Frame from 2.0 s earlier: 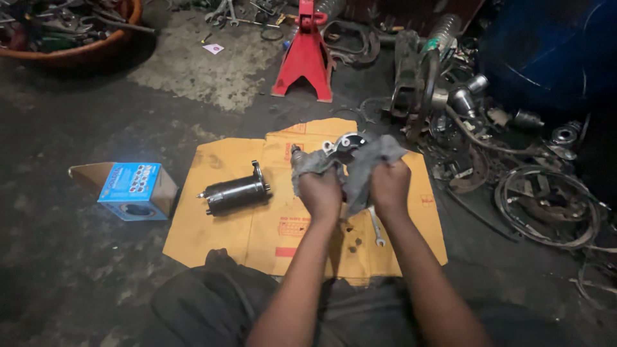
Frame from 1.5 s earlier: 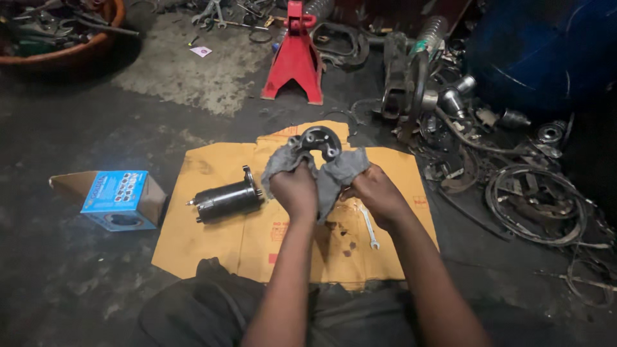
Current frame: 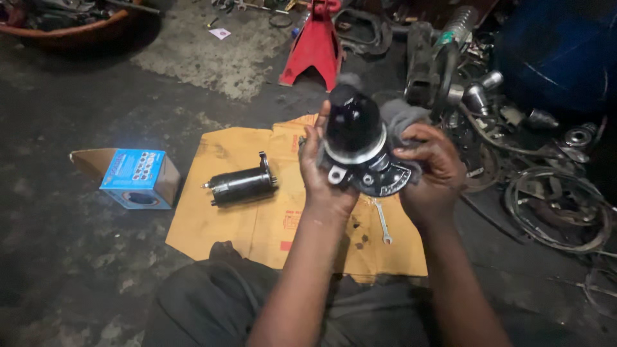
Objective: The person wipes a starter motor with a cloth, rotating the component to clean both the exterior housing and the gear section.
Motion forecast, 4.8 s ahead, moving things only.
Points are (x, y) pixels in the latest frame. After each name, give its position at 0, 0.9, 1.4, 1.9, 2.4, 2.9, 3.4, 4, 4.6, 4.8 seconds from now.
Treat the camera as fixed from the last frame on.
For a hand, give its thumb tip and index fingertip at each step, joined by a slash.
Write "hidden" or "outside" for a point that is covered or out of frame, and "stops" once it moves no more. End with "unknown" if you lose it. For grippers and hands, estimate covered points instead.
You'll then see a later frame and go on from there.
black starter motor gear housing: (359, 145) (580, 75) (488, 108) (423, 125) (373, 127) (353, 138) (340, 151) (327, 154) (339, 152) (339, 150)
grey cloth rag: (400, 120) (467, 214) (430, 179) (411, 182) (387, 195) (434, 199) (373, 197) (355, 200) (365, 205) (363, 202)
left hand: (305, 127)/(330, 106) (489, 246)/(495, 242) (418, 180)/(392, 92) (463, 194)/(377, 105) (393, 158)/(355, 116) (334, 165)/(354, 119) (303, 149)/(336, 127) (292, 155)/(318, 130) (300, 158)/(312, 130) (298, 155)/(310, 127)
right hand: (388, 157)/(400, 154) (566, 122)/(585, 130) (534, 119)/(528, 100) (457, 128)/(454, 120) (451, 143)/(421, 151) (466, 169)/(448, 172) (369, 222)/(374, 211) (355, 236)/(365, 228) (381, 209)/(382, 211) (371, 211)/(380, 214)

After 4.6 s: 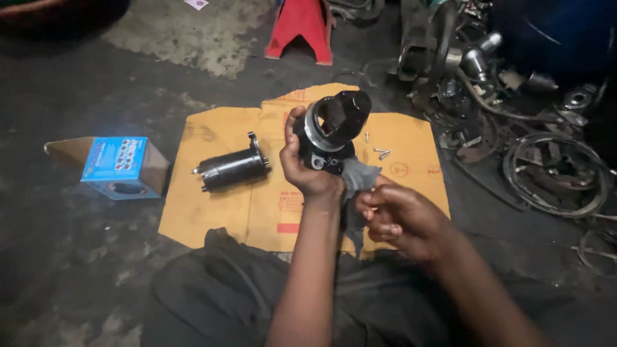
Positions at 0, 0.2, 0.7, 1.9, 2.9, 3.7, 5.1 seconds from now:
black starter motor gear housing: (329, 131) (329, 129) (322, 130) (323, 143) (345, 140) (324, 134) (343, 130)
grey cloth rag: (358, 185) (355, 183) (367, 170) (362, 159) (371, 161) (348, 180) (349, 178)
left hand: (287, 140)/(299, 108) (285, 137)/(296, 106) (279, 134)/(300, 105) (287, 140)/(324, 110) (299, 134)/(323, 114) (283, 148)/(290, 122) (300, 133)/(315, 111)
right hand: (375, 189)/(376, 190) (364, 191)/(374, 194) (367, 179)/(372, 189) (354, 197)/(364, 165) (374, 165)/(373, 174) (344, 217)/(340, 202) (372, 210)/(367, 198)

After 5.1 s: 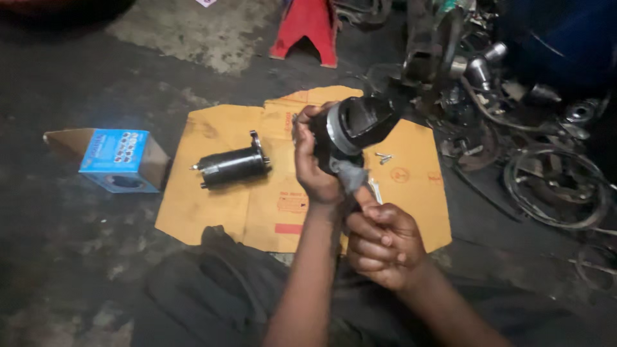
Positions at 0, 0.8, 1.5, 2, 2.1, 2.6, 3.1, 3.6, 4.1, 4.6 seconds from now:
black starter motor gear housing: (347, 130) (399, 154) (392, 155) (396, 168) (398, 167) (393, 165) (333, 129) (380, 132) (390, 146) (364, 118)
grey cloth rag: (351, 178) (386, 152) (373, 168) (405, 188) (411, 185) (414, 176) (471, 148) (473, 154) (433, 131) (466, 167)
left hand: (304, 132)/(319, 110) (371, 150)/(376, 126) (406, 186)/(365, 114) (427, 206)/(399, 124) (428, 208)/(400, 126) (426, 197)/(390, 137) (275, 128)/(297, 110) (370, 159)/(334, 117) (412, 170)/(341, 144) (344, 129)/(307, 111)
right hand: (373, 211)/(368, 199) (381, 197)/(387, 175) (383, 218)/(379, 186) (430, 196)/(424, 150) (428, 201)/(429, 150) (415, 199)/(427, 150) (520, 130)/(497, 115) (528, 123)/(505, 113) (404, 170)/(415, 137) (444, 151)/(452, 129)

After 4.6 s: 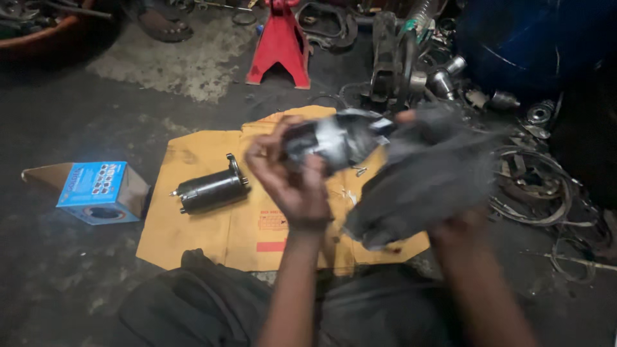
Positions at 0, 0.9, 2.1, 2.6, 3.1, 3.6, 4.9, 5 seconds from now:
black starter motor gear housing: (330, 141) (286, 154) (336, 168) (344, 167) (318, 156) (286, 174) stops
grey cloth rag: (429, 178) (427, 173) (386, 181) (384, 179) (341, 178) (456, 180) (372, 219) (368, 221)
left hand: (312, 153)/(278, 137) (250, 157)/(281, 124) (292, 156)/(319, 137) (297, 148)/(328, 137) (280, 146)/(320, 144) (235, 138)/(276, 139) (244, 135)/(286, 143) (243, 133)/(288, 141)
right hand: (407, 165)/(413, 144) (449, 154)/(437, 142) (380, 171)/(371, 152) (378, 175)/(381, 146) (354, 197)/(355, 181) (365, 178)/(362, 164) (347, 193)/(333, 193) (332, 207)/(322, 210)

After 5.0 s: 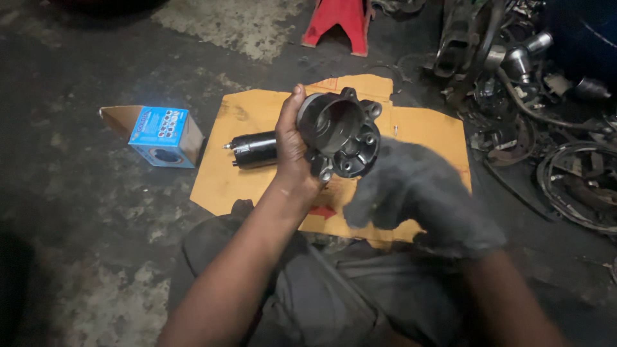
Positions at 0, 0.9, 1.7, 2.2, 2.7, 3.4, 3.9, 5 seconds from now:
black starter motor gear housing: (337, 133) (347, 142) (352, 143) (361, 154) (382, 149) (376, 182) (359, 157) (346, 141)
grey cloth rag: (419, 193) (385, 221) (406, 213) (408, 222) (436, 190) (404, 248) (452, 195) (431, 179)
left hand: (296, 84)/(343, 98) (311, 93)/(343, 105) (315, 96)/(322, 94) (341, 108)/(328, 97) (384, 131)/(345, 87) (387, 177)/(368, 102) (377, 143)/(342, 86) (351, 115)/(310, 76)
right hand: (382, 174)/(369, 176) (362, 215)/(367, 191) (377, 191)/(373, 160) (370, 238)/(378, 180) (401, 161)/(390, 145) (410, 173)/(378, 181) (448, 119)/(420, 111) (385, 164)/(387, 162)

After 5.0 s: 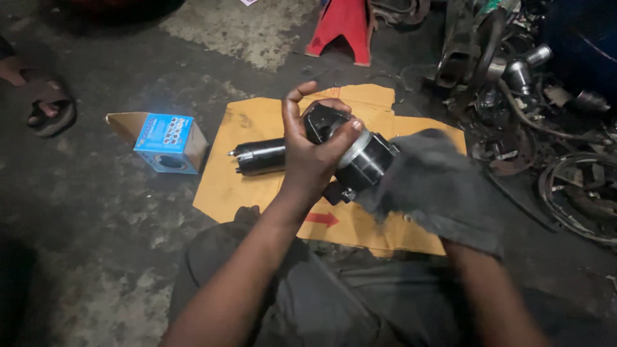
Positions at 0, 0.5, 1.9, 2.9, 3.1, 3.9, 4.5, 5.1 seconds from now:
black starter motor gear housing: (351, 149) (326, 133) (336, 136) (333, 132) (340, 136) (343, 129) (356, 140) (356, 145)
grey cloth rag: (434, 188) (361, 208) (394, 174) (352, 190) (353, 198) (370, 203) (357, 195) (357, 195)
left hand: (356, 125)/(317, 86) (325, 105)/(288, 77) (343, 110)/(297, 77) (334, 101)/(291, 85) (343, 105)/(301, 87) (344, 99)/(305, 87) (365, 114)/(325, 98) (361, 113)/(320, 103)
right hand: (389, 172)/(390, 170) (393, 218)/(389, 223) (473, 148)/(452, 140) (357, 189)/(367, 172) (375, 183)/(380, 186) (387, 150)/(385, 156) (364, 178)/(372, 126) (380, 172)/(386, 128)

